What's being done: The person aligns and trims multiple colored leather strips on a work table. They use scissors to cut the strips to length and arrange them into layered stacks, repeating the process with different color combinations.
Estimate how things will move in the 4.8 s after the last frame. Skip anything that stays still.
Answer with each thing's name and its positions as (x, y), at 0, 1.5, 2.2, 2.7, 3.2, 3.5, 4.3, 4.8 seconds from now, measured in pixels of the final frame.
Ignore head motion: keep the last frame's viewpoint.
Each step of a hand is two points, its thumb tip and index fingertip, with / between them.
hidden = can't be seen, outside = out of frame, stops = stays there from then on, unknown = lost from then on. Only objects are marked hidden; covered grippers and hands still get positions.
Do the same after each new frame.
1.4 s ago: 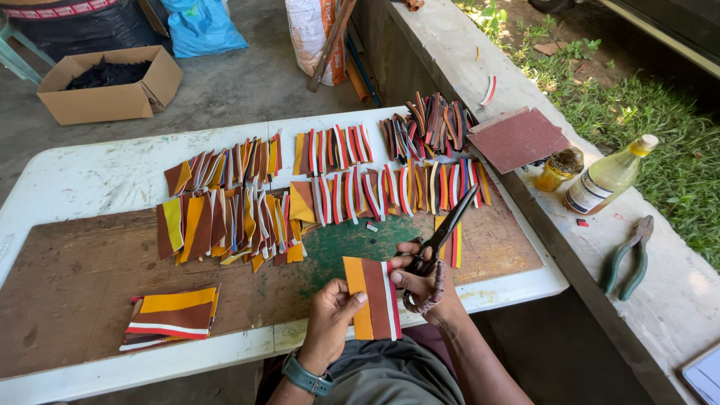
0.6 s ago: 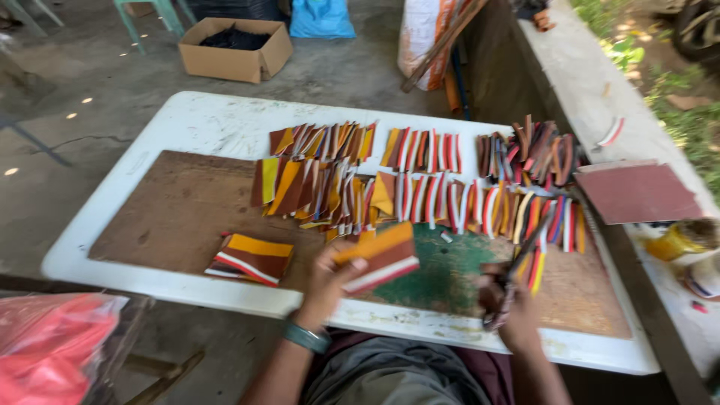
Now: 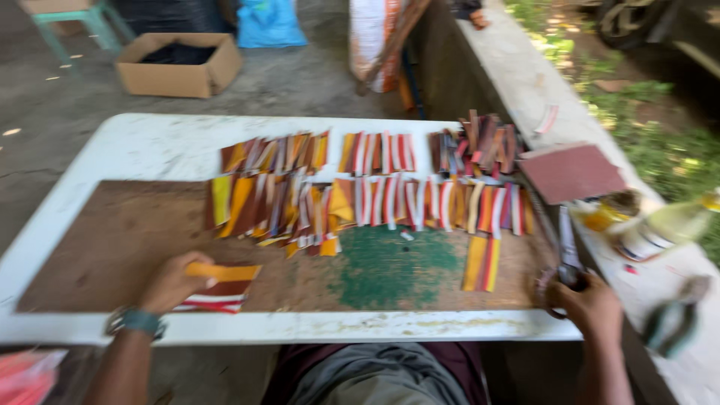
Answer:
large scissors with wrapped handles: (567, 259) (543, 249) stops
orange-brown leather panel with white and red stripes: (222, 286) (206, 290) stops
orange and brown striped leather panel: (477, 263) (477, 263) (477, 263) (487, 249) (439, 285) (392, 281) (370, 278) (370, 275)
yellow and red leather strip: (492, 264) (492, 264) (492, 264) (496, 254) (451, 298) (413, 310) (393, 283) (391, 281)
left hand: (213, 281)/(209, 267) (422, 323)/(435, 319) (423, 260)/(420, 246) (479, 280)/(474, 279) (436, 271)/(427, 236) (402, 284)/(401, 269) (376, 279)/(378, 256) (375, 276)/(376, 255)
right hand: (554, 287)/(569, 288) (424, 333)/(442, 324) (548, 260)/(533, 274) (515, 283)/(526, 252) (454, 292)/(449, 272) (429, 297)/(433, 290) (397, 271)/(394, 264) (394, 270)/(391, 264)

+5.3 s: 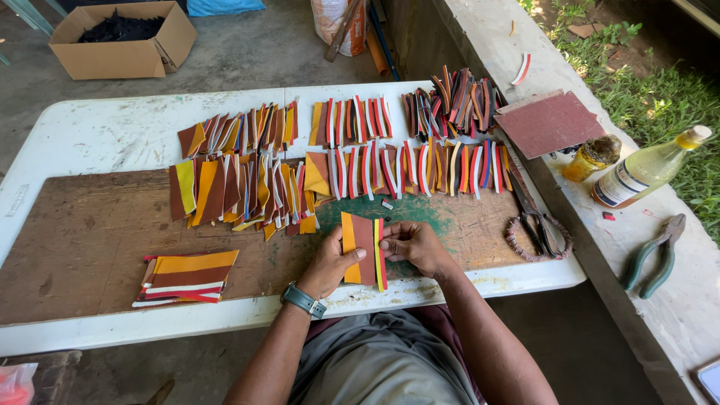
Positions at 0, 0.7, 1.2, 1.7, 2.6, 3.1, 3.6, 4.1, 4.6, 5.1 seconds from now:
orange and brown striped leather panel: (358, 250) (361, 251) (364, 253) (365, 253) (366, 255) (369, 265) (374, 264) (371, 269) (372, 278) (375, 278)
yellow and red leather strip: (379, 254) (384, 257) (390, 264) (390, 263) (392, 266) (393, 277) (398, 275) (395, 278) (392, 288) (396, 286)
left hand: (364, 252)/(364, 232) (369, 255)/(367, 230) (375, 256)/(372, 232) (376, 255)/(373, 232) (379, 259)/(373, 232) (382, 262)/(382, 242) (386, 251)/(388, 238) (383, 250)/(386, 240) (385, 258)/(385, 241) (387, 249)/(387, 239)
right hand: (382, 244)/(380, 237) (387, 255)/(385, 240) (392, 262)/(391, 247) (392, 261)/(391, 247) (392, 264)/(391, 247) (391, 271)/(392, 245) (399, 251)/(399, 245) (397, 253)/(399, 248) (401, 256)/(398, 250) (403, 249)/(400, 246)

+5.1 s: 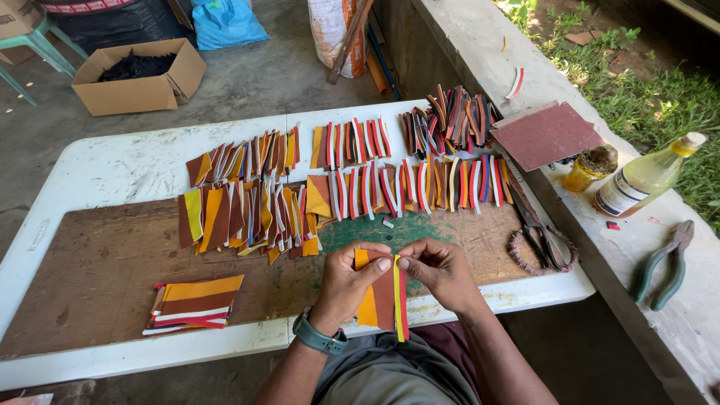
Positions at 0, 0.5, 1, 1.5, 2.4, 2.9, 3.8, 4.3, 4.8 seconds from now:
orange and brown striped leather panel: (377, 290) (385, 293) (383, 293) (380, 292) (385, 239) (388, 235) (377, 230) (376, 232) (376, 238)
yellow and red leather strip: (399, 298) (402, 297) (405, 300) (401, 298) (411, 251) (409, 249) (399, 240) stops
left hand: (387, 261)/(387, 251) (393, 257)/(394, 249) (391, 261)/(392, 253) (389, 261)/(391, 254) (382, 275)/(390, 260) (391, 266)/(391, 259) stops
right hand: (404, 261)/(401, 258) (400, 254)/(403, 254) (403, 257)/(402, 256) (398, 260)/(399, 258) (412, 271)/(410, 271) (410, 264)/(408, 272) (406, 275)/(404, 281) (402, 275)/(401, 283) (400, 273)/(411, 282)

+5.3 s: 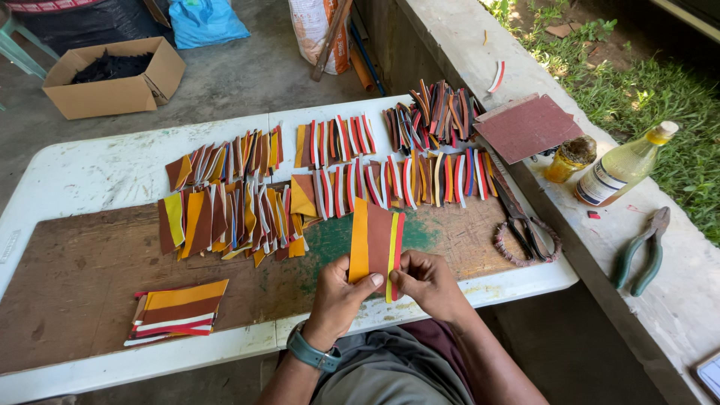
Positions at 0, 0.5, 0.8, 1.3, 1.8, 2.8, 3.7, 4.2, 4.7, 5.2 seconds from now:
large scissors with wrapped handles: (516, 216) (516, 216) (516, 216) (516, 216) (516, 216) (516, 216) (516, 216) (521, 218) (479, 286) (444, 298)
orange and brown striped leather panel: (372, 242) (374, 265) (373, 273) (375, 263) (371, 261) (371, 261) (394, 266) (377, 276) (391, 270) (398, 273)
yellow and red leather strip: (395, 255) (396, 269) (394, 280) (392, 258) (389, 260) hidden hidden (391, 249) (414, 246) (422, 248)
left hand: (379, 275)/(381, 263) (378, 267)/(376, 267) (378, 255)/(376, 256) (377, 272)/(362, 238) (379, 282)/(377, 258) (380, 279)/(377, 255) (392, 257)/(378, 240) (394, 258)/(396, 253) (414, 257)/(420, 237) (419, 259)/(417, 208)
right hand: (392, 273)/(391, 278) (394, 263)/(396, 270) (401, 260)/(397, 266) (399, 291)/(399, 265) (389, 278)/(387, 255) (389, 265)/(387, 239) (404, 275)/(402, 266) (530, 249)/(541, 233) (455, 312)/(469, 308) (426, 310)/(435, 312)

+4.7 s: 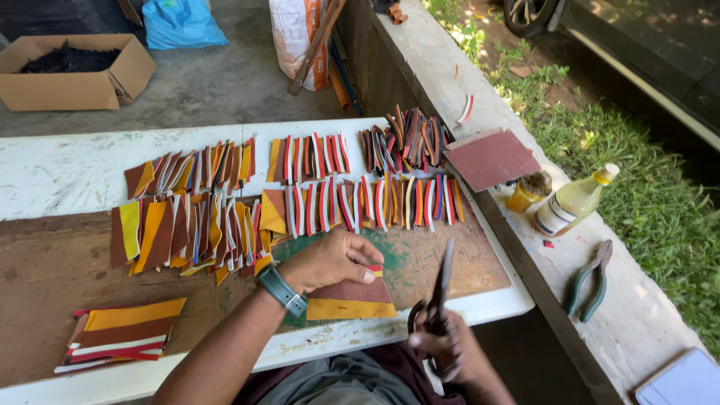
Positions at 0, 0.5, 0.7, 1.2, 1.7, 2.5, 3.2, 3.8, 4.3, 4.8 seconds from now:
large scissors with wrapped handles: (435, 312) (402, 324) (402, 324) (420, 311) (420, 276) (421, 273) (417, 254) (370, 298) (369, 298) (376, 301)
orange and brown striped leather panel: (349, 295) (355, 298) (353, 299) (360, 301) (357, 286) (350, 270) (357, 258) (324, 232) stops
yellow and red leather strip: (374, 270) (380, 273) (378, 275) (375, 271) (356, 310) (357, 292) (339, 289) (317, 264) stops
left hand: (372, 281)/(380, 261) (377, 284)/(378, 231) (378, 285)/(378, 232) (375, 278)/(374, 241) (355, 286)/(352, 283) (342, 276)/(358, 265) (374, 271)/(376, 253) (353, 245)/(348, 230) stops
right hand: (412, 337)/(425, 333) (383, 335)/(391, 337) (384, 334)/(383, 333) (387, 319)/(392, 327) (380, 293)/(397, 280) (381, 283)/(396, 276) (380, 266)/(387, 264) (352, 308)/(358, 318) (353, 304)/(358, 314) (356, 299)/(358, 316)

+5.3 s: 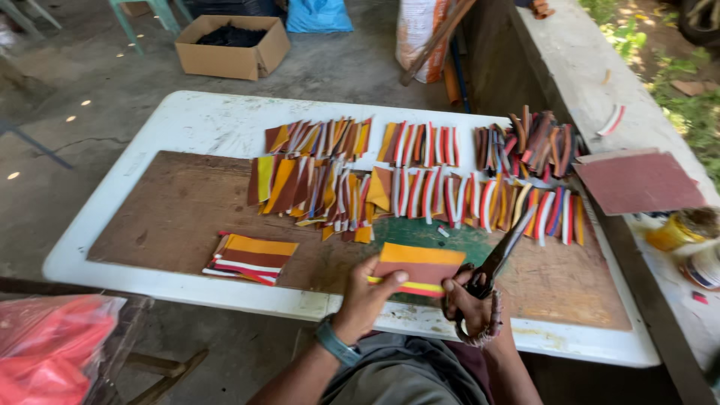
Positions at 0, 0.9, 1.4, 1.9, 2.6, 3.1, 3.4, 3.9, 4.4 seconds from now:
large scissors with wrapped handles: (487, 273) (574, 298) (567, 286) stops
orange and brown striped leather panel: (419, 264) (260, 269) (251, 265) stops
yellow and red leather strip: (414, 288) (260, 285) (243, 279) stops
brown leather panel with orange triangle: (379, 189) (379, 189) (379, 189) (389, 198) (404, 234) (424, 275) (415, 265) (411, 278) (410, 279)
gray-white and dark red leather strip: hidden hidden hidden hidden (417, 248) (443, 296) (463, 276) (431, 275) (430, 276)
left hand: (402, 274)/(405, 258) (251, 265)/(215, 230) (384, 226)/(394, 208) (380, 207)/(390, 199) (389, 212)/(399, 206) (416, 265)/(419, 254) (411, 266)/(414, 250) (411, 266)/(412, 275) (411, 266)/(412, 272)
right hand: (449, 287)/(455, 296) (603, 315)/(584, 287) (458, 276)/(459, 242) (399, 249)/(401, 215) (424, 225)/(411, 222) (446, 277)/(453, 279) (473, 269)/(469, 265) (436, 273)/(436, 271) (435, 273)/(435, 272)

